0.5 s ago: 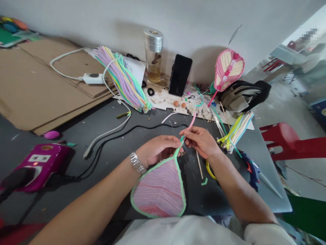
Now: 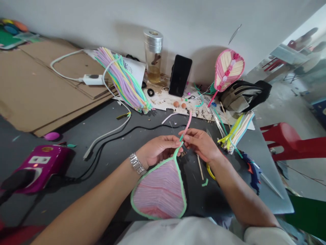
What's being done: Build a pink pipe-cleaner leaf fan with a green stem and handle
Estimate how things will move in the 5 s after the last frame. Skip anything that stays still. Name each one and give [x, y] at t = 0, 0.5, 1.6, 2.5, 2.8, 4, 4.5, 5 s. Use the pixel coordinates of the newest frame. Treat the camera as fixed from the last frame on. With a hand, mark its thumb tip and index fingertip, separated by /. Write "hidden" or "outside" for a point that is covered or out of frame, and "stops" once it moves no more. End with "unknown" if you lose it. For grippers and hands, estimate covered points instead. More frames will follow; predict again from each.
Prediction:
right hand: [183, 137]/[181, 135] [180, 142]/[183, 142] [184, 129]/[184, 131] [186, 125]/[188, 123] [183, 127]/[185, 130] [179, 143]/[182, 141] [182, 136]/[183, 135] [184, 126]/[187, 128]

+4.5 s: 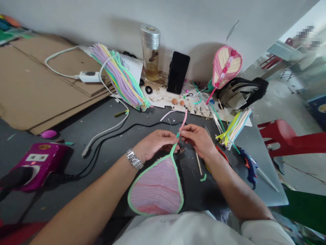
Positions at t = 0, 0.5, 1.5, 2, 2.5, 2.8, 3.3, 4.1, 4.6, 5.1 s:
pink pipe cleaner: [183, 122] [182, 123] [177, 140] [177, 138] [180, 140] [179, 139] [178, 133] [179, 131] [178, 131] [181, 132]
right hand: [180, 132]/[181, 132] [182, 122]/[185, 124] [181, 139]/[176, 139] [181, 144]/[174, 142] [182, 141]/[181, 140] [179, 134]/[182, 138] [179, 130]/[183, 136] [180, 131]/[181, 135] [181, 132]/[182, 136] [183, 132]/[179, 133]

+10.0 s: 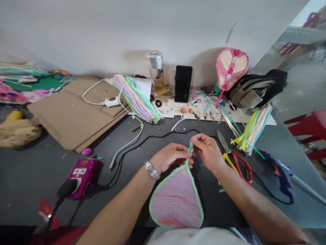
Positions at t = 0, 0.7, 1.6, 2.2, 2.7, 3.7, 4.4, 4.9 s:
pink pipe-cleaner leaf fan with green rim: [177, 199] [173, 198] [177, 199] [176, 197] [181, 197] [186, 186] [189, 186] [173, 186]
pink pipe cleaner: [193, 142] [192, 140] [195, 142] [194, 142] [197, 142] [198, 142] [200, 140] [185, 130]
left hand: [196, 155]/[191, 157] [193, 155]/[191, 157] [195, 155]/[191, 159] [190, 157]/[188, 161] [195, 159]/[190, 161] [201, 158]/[194, 160] [200, 156]/[190, 160] [186, 145]/[181, 149]
right hand: [191, 139]/[193, 142] [188, 150]/[188, 149] [189, 152]/[191, 151] [187, 150]/[190, 152] [190, 154]/[192, 153] [193, 155]/[191, 152] [194, 150]/[193, 150] [209, 129]/[208, 131]

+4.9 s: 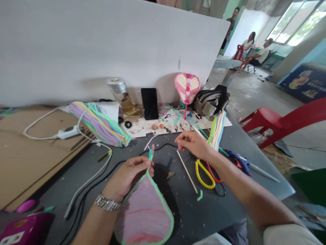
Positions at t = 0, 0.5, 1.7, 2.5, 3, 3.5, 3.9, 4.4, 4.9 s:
pink pipe-cleaner leaf fan with green rim: [145, 212] [140, 214] [137, 224] [143, 203] [145, 199] [148, 196] [143, 212] stops
green pipe cleaner: hidden hidden hidden hidden hidden hidden [160, 149] [155, 155] [156, 158]
right hand: [175, 142]/[176, 144] [179, 118]/[177, 120] [156, 126]/[156, 126] [156, 101]/[158, 103] [176, 117]/[173, 118] [174, 122]/[172, 122] [165, 142]/[160, 147] [163, 149]/[164, 156] [156, 154]/[162, 158]

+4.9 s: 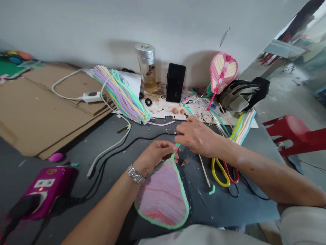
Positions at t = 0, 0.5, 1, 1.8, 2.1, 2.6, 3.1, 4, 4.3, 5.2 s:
pink pipe-cleaner leaf fan with green rim: [163, 195] [161, 197] [164, 204] [161, 204] [158, 208] [157, 211] [159, 209] stops
green pipe cleaner: [178, 144] [183, 122] [188, 123] [185, 127] [184, 129] [189, 129] [191, 128] [180, 132] [179, 133] [175, 146]
left hand: [181, 148]/[178, 154] [182, 149]/[178, 154] [184, 155]/[181, 159] [183, 152]/[182, 155] [184, 157]/[180, 159] [187, 160]/[182, 162] [187, 159]/[181, 162] [187, 160]/[181, 163] stops
right hand: [179, 140]/[185, 146] [191, 136]/[192, 137] [183, 150]/[182, 147] [180, 150]/[181, 148] [180, 155]/[182, 152] [189, 141]/[189, 141] [189, 139]/[192, 138] [186, 144]/[189, 143] [187, 145]/[187, 143] [192, 144]/[187, 148]

